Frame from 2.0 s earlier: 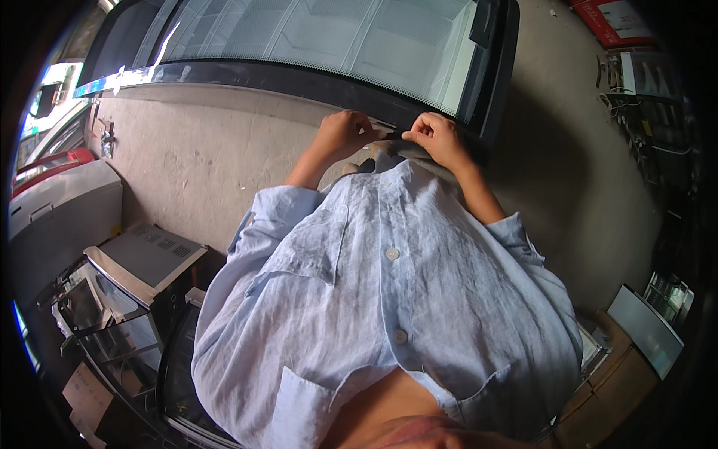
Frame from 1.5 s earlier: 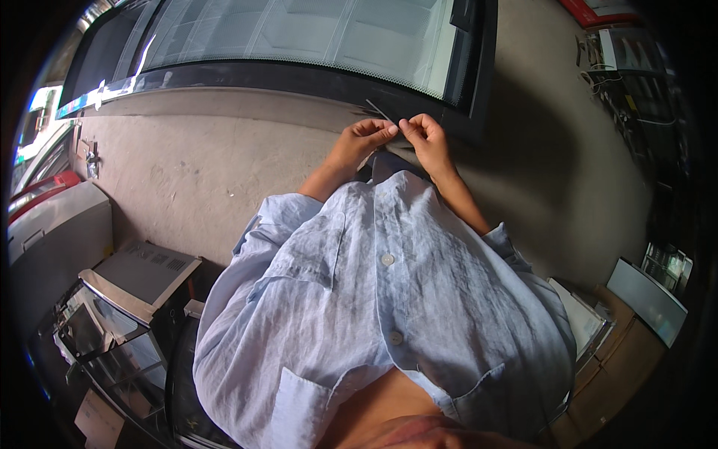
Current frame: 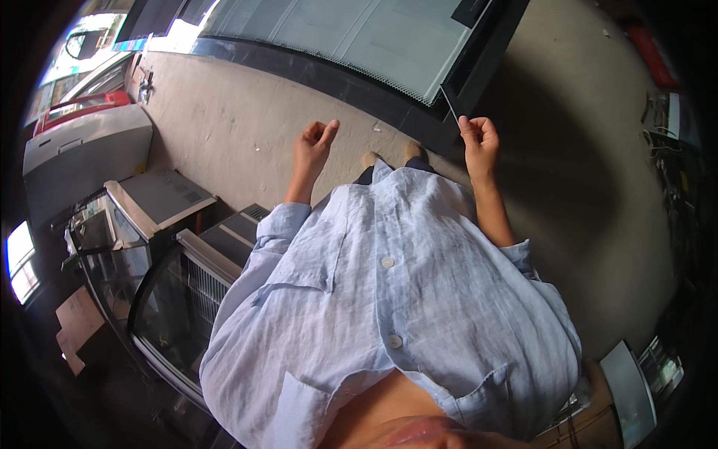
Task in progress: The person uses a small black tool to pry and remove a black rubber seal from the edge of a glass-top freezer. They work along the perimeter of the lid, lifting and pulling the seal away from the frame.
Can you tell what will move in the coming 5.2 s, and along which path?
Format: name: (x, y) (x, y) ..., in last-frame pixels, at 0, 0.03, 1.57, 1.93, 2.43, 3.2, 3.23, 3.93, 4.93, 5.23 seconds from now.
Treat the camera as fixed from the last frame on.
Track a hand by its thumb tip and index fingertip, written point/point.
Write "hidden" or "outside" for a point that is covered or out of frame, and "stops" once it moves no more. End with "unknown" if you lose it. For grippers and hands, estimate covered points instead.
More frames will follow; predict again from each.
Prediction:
small flat black blade tool: (451, 104) (452, 105) (423, 97) (413, 91) (421, 97) (399, 89) (400, 91) (418, 98) (432, 105) (436, 106)
left hand: (333, 124)/(329, 138) (338, 118)/(334, 132) (306, 175)/(307, 174) (352, 205)/(351, 203) (380, 213)/(378, 211) (421, 215)/(419, 216) (420, 214)/(418, 215) (418, 206)/(416, 206) (427, 199)/(425, 201) (426, 199)/(424, 200)
right hand: (461, 118)/(467, 129) (461, 118)/(467, 129) (440, 98)/(416, 89) (427, 88)/(404, 88) (437, 89)/(415, 95) (413, 87)/(392, 91) (412, 88)/(391, 92) (428, 91)/(408, 99) (443, 92)/(426, 107) (446, 94)/(431, 109)

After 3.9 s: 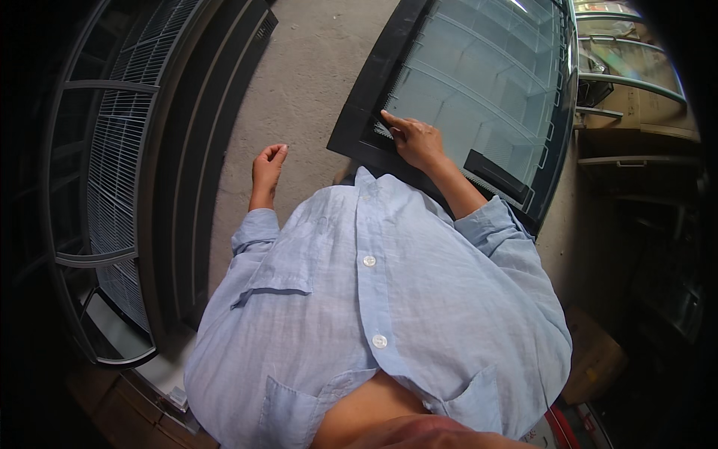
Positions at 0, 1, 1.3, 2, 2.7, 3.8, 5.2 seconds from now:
small flat black blade tool: (387, 122) (383, 135) (382, 138) (384, 133) (388, 125) (387, 122) (412, 58)
right hand: (396, 131)/(384, 114) (398, 145)/(379, 130) (396, 147)/(378, 133) (397, 144)/(380, 128) (400, 135)/(386, 118) (400, 132)/(385, 115) (413, 65)/(410, 54)

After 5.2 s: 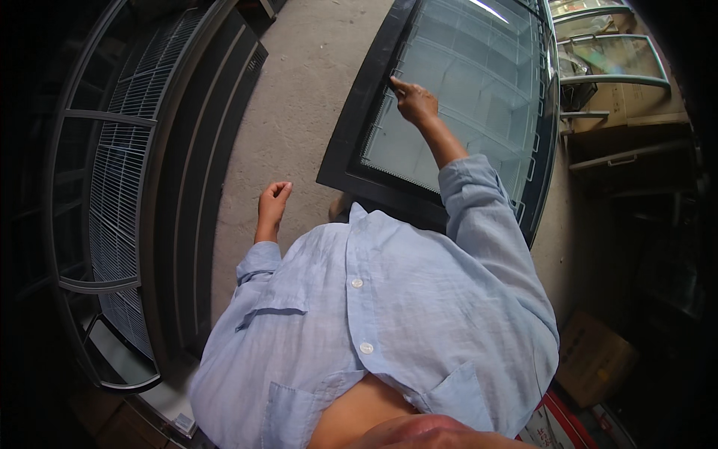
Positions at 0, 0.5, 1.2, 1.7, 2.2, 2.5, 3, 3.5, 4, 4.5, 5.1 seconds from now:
small flat black blade tool: (394, 86) (399, 69) (402, 67) (399, 74) (398, 80) (402, 76) (396, 87) (394, 93) (385, 117) (404, 58) (382, 111)
left hand: (290, 185)/(290, 185) (281, 197)/(281, 198) (281, 198)/(282, 199) (281, 197)/(281, 198) (281, 194)/(281, 195) (281, 195)/(281, 196) (282, 194)/(283, 195) (283, 192)/(283, 194) (287, 189)/(287, 190) (282, 195)/(283, 196) (290, 190)/(290, 191)
right hand: (395, 93)/(392, 82) (400, 73)/(398, 64) (403, 72)/(400, 62) (402, 79)/(399, 67) (401, 84)/(396, 72) (403, 82)/(400, 74) (400, 91)/(396, 81) (396, 98)/(393, 88) (392, 123)/(384, 111) (404, 63)/(405, 52) (386, 118)/(377, 106)

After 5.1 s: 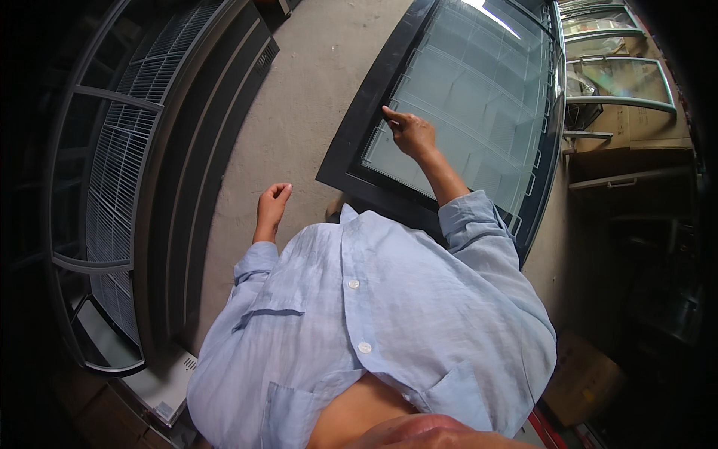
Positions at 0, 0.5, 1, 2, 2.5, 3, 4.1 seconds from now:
small flat black blade tool: (387, 116) (369, 166) (316, 163) (310, 110) (436, 35) (459, 2) (442, 25)
small peeled scrap: hidden hidden hidden (190, 155) (230, 88) hidden (302, 16)
left hand: (290, 186)/(290, 188) (293, 160)/(296, 161) (320, 171)/(322, 169) (187, 148)/(183, 141) (231, 83)/(230, 75) (254, 39)/(246, 41) (301, 14)/(300, 15)
right hand: (391, 123)/(383, 110) (380, 172)/(366, 160) (332, 179)/(322, 159) (311, 120)/(313, 124) (437, 39)/(443, 34) (461, 4)/outside (451, 33)/(440, 21)

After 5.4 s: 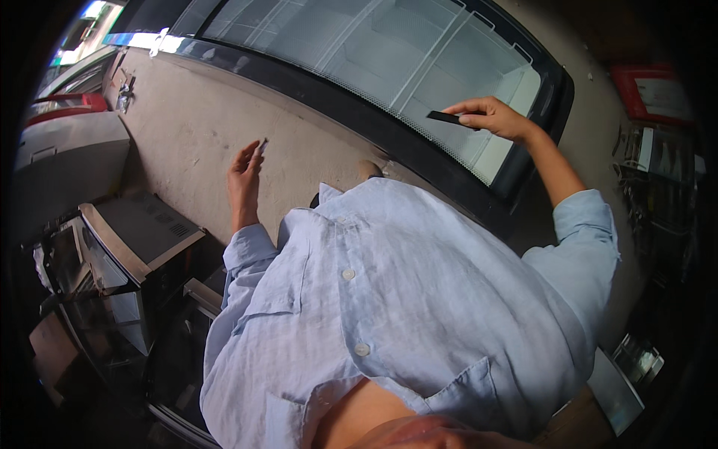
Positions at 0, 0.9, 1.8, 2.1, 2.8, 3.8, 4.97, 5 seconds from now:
small flat black blade tool: (445, 118) (245, 166) (290, 21) (287, 23) (286, 19) (282, 18) (235, 32) (232, 36)
small peeled scrap: (263, 146) hidden (183, 174) (176, 143) (173, 101) (179, 99) (223, 43) (226, 42)
left hand: (259, 148)/(261, 143) (237, 166)/(245, 163) (179, 176)/(182, 172) (173, 145)/(178, 142) (168, 102)/(174, 99) (173, 102)/(180, 98) (211, 47)/(225, 44) (214, 44)/(228, 42)
right hand: (462, 121)/(447, 114) (255, 174)/(250, 166) (291, 28)/(294, 13) (288, 31)/(292, 18) (284, 26)/(289, 14) (281, 26)/(286, 13) (234, 39)/(238, 27) (232, 42)/(235, 30)

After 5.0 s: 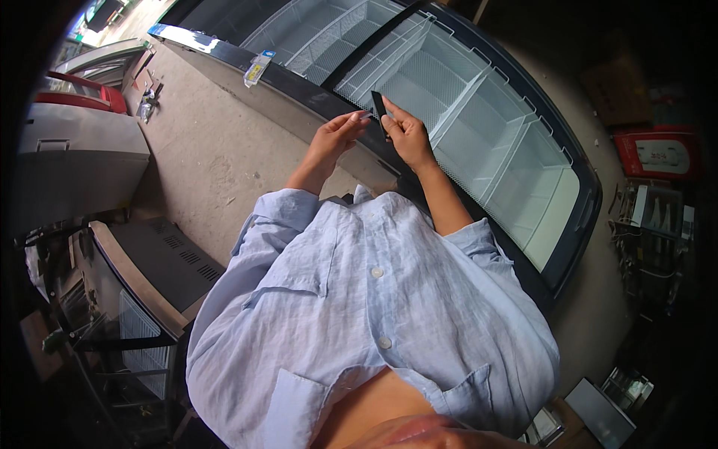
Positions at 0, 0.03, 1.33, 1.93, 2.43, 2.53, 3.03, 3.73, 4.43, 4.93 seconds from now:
small flat black blade tool: (380, 109) (377, 112) (374, 115) (359, 121) (354, 122) (355, 123) (370, 119) (348, 150) (344, 158) (362, 156)
small peeled scrap: (365, 116) (370, 117) (357, 121) (352, 119) (347, 124) hidden hidden hidden hidden hidden
left hand: (352, 116)/(360, 116) (358, 115)/(367, 115) (351, 119)/(352, 112) (344, 117)/(354, 120) (346, 125)/(351, 125) (348, 126)/(350, 125) (295, 136)/(299, 130) (250, 147)/(250, 142) (213, 176)/(198, 161) (220, 153)/(217, 157)
right hand: (382, 119)/(381, 102) (380, 122)/(379, 105) (378, 124)/(377, 108) (366, 135)/(365, 112) (362, 139)/(360, 117) (361, 140)/(360, 119) (372, 139)/(378, 119) (350, 167)/(351, 145) (350, 176)/(349, 155) (368, 171)/(368, 152)

